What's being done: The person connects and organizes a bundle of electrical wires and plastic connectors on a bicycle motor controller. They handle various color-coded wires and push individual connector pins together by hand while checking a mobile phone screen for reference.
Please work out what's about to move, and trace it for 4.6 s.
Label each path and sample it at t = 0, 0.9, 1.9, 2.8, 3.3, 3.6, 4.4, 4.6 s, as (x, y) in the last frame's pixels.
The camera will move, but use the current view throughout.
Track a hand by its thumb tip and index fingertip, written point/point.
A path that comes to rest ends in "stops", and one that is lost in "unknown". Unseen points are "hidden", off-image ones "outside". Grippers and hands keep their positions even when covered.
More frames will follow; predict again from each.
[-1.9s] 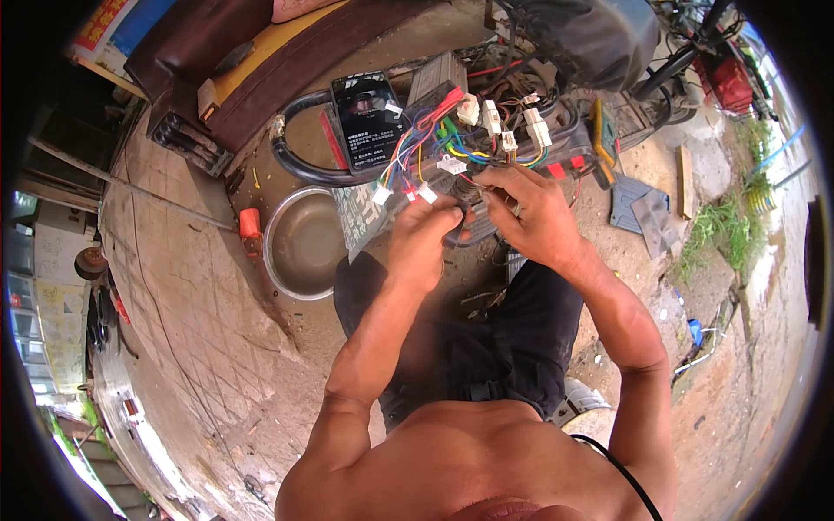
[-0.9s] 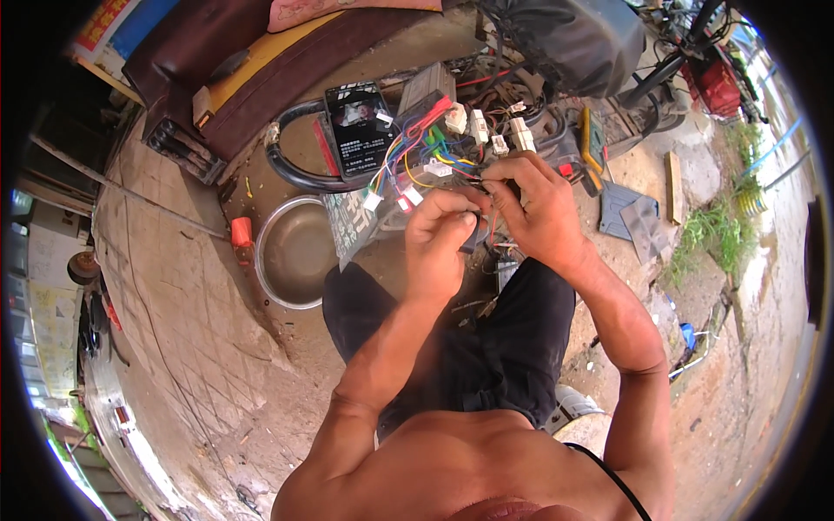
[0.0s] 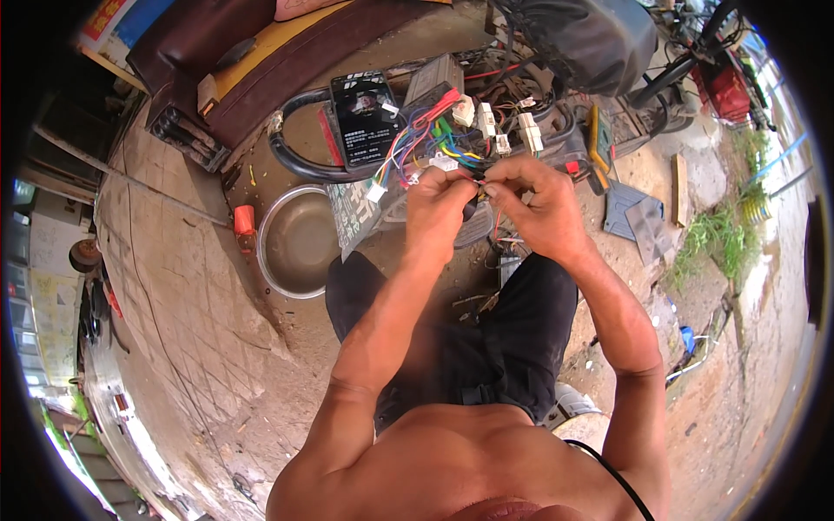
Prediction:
black electrical tape roll: (469, 208) (467, 214) (471, 215) (462, 216) (468, 178) stops
left hand: (470, 182)/(473, 174) (468, 192)/(473, 183) (473, 186)/(478, 187) (451, 198)/(461, 192) (462, 201)/(462, 191) (467, 192)/(461, 176) (455, 194)/(472, 154) (455, 190)/(473, 160)
right hand: (492, 188)/(494, 177) (491, 191)/(492, 183) (495, 180)/(495, 202) (474, 191)/(474, 201) (474, 198)/(475, 204) (473, 198)/(477, 204) (477, 191)/(481, 199) (481, 189)/(483, 198)

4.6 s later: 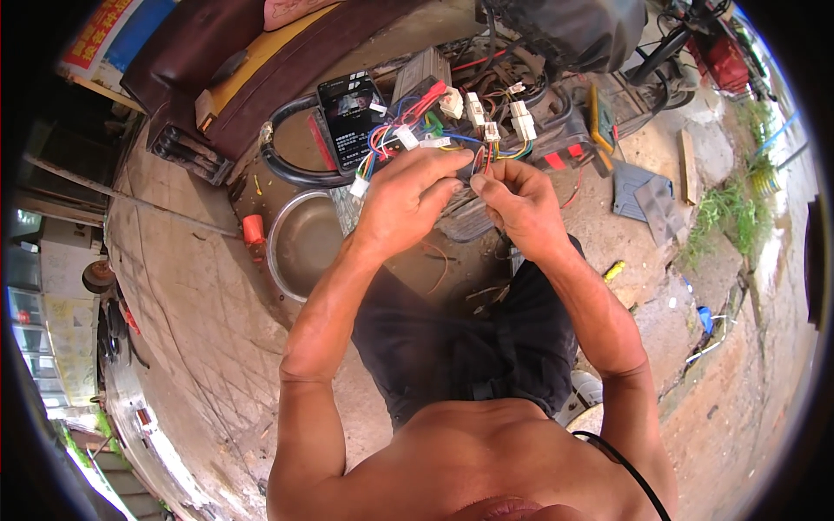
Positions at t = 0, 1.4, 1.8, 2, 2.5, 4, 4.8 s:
black electrical tape roll: (467, 169) (470, 172) (469, 173) (474, 175) (476, 204) (485, 198) (463, 182)
left hand: (450, 184)/(465, 152) (451, 168)/(458, 159) (448, 169)/(453, 158) (450, 168)/(457, 157) (442, 188)/(453, 178) (447, 186)/(442, 182) (441, 181)/(436, 172)
right hand: (476, 180)/(480, 190) (471, 191)/(479, 169) (471, 194)/(485, 161) (474, 199)/(491, 170) (486, 211)/(484, 209) (485, 211)/(491, 192) (472, 186)/(466, 169)

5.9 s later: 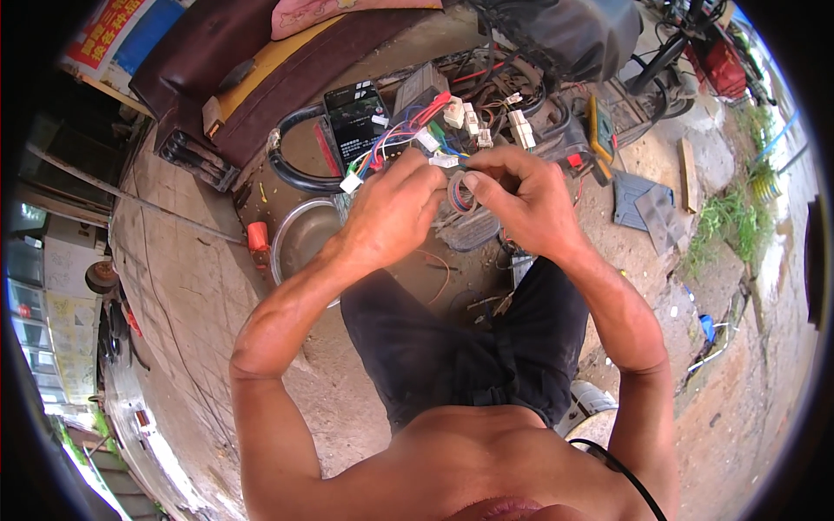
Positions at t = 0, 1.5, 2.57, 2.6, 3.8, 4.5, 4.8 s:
black electrical tape roll: (463, 191) (447, 171) (462, 156) (462, 157) (457, 209) (461, 223) (453, 224)
multicolored wire bundle with white connectors: (438, 138) (422, 133) (420, 140) (418, 142) (426, 146) stops
left hand: (435, 195)/(437, 186) (428, 195)/(432, 186) (447, 222)/(443, 205) (451, 222)/(447, 203) (458, 221)/(445, 214) (462, 247)/(453, 246) (451, 247)/(442, 244)
right hand: (470, 185)/(475, 171) (452, 159)/(452, 147) (480, 183)/(458, 128) (480, 183)/(458, 127) (477, 197)/(469, 175) (472, 194)/(471, 188) (475, 195)/(477, 191)

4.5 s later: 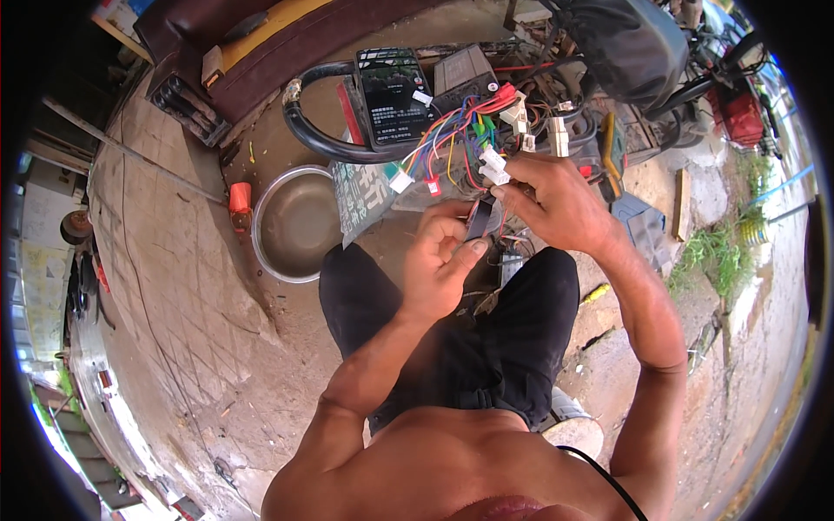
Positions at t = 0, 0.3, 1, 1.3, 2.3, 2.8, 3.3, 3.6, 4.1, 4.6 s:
black electrical tape roll: (483, 218) (476, 218) (492, 197) (493, 174) (508, 133) (512, 138) (512, 154) (512, 157) (497, 188) (473, 200)
multicolored wire bundle with white connectors: (469, 133) (468, 134) (469, 129) (467, 122) (469, 112) (468, 121) (468, 124) stops
left hand: (481, 243)/(472, 240) (470, 241)/(460, 237) (484, 230)/(477, 202) (490, 196)/(483, 170) (476, 177)/(468, 169) (488, 175)/(487, 172) (476, 160)/(477, 166) (488, 201)/(481, 192) (497, 209)/(483, 199) (473, 219)/(463, 219)
right hand: (506, 191)/(505, 185) (507, 192)/(508, 189) (512, 194)/(520, 188) (511, 196)/(516, 191) (514, 180)/(522, 173) (517, 177)/(522, 166) (533, 161)/(534, 164) (531, 163)/(535, 167) (519, 190)/(526, 187) (511, 194)/(517, 186)

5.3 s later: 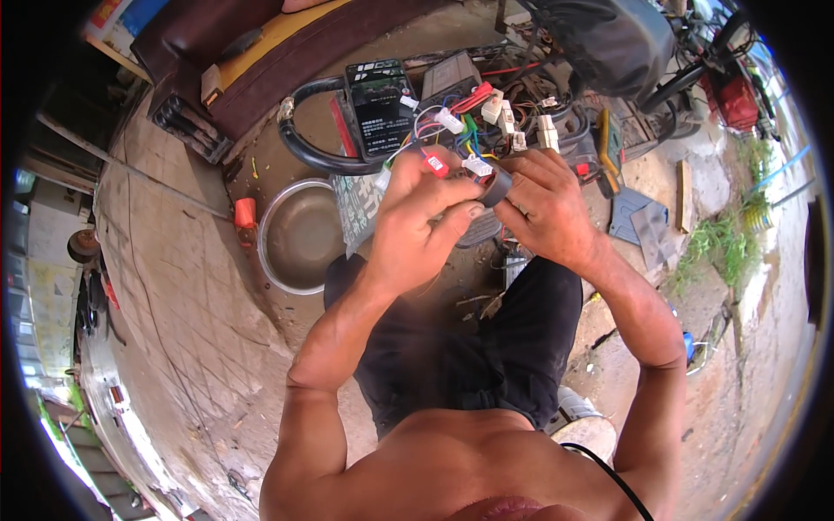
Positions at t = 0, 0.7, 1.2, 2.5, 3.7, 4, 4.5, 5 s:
black electrical tape roll: (495, 189) (493, 154) (484, 161) (490, 211) (488, 210) (491, 211) (495, 215) (498, 217)
left hand: (470, 206)/(475, 187) (479, 150)/(471, 143) (462, 178)/(474, 155) (468, 180)/(473, 170) (467, 189)/(470, 177) (471, 187)/(461, 182) (470, 195)/(460, 187) (474, 196)/(470, 186)
right hand: (501, 197)/(503, 188) (501, 191)/(503, 180) (500, 186)/(505, 173) (497, 236)/(509, 228) (498, 215)/(482, 204) (495, 204)/(481, 202) (497, 190)/(486, 198) (487, 187)/(483, 198)

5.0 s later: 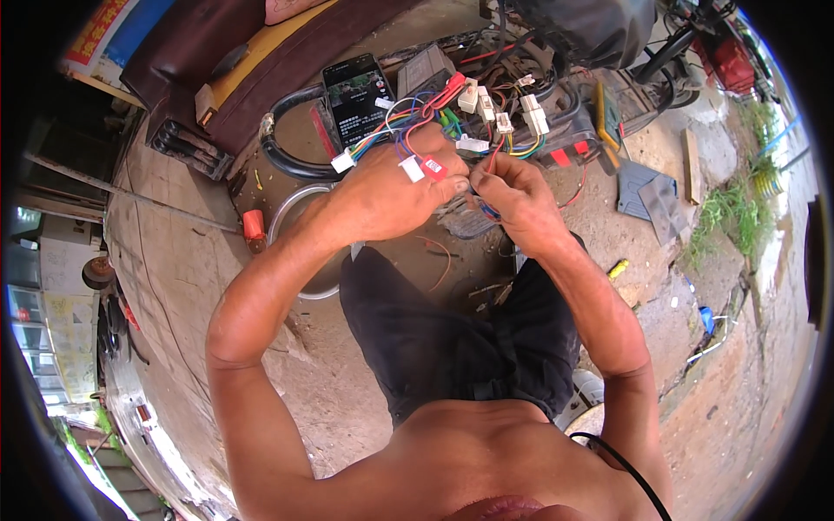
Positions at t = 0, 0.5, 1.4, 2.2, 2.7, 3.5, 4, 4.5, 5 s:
right hand: (473, 177)/(471, 188) (477, 163)/(469, 179) (474, 174)/(475, 184) (477, 172)/(479, 182) (479, 166)/(479, 180) (475, 171)/(480, 183) (477, 176)/(475, 178) (497, 206)/(479, 182) (474, 172)/(479, 187)

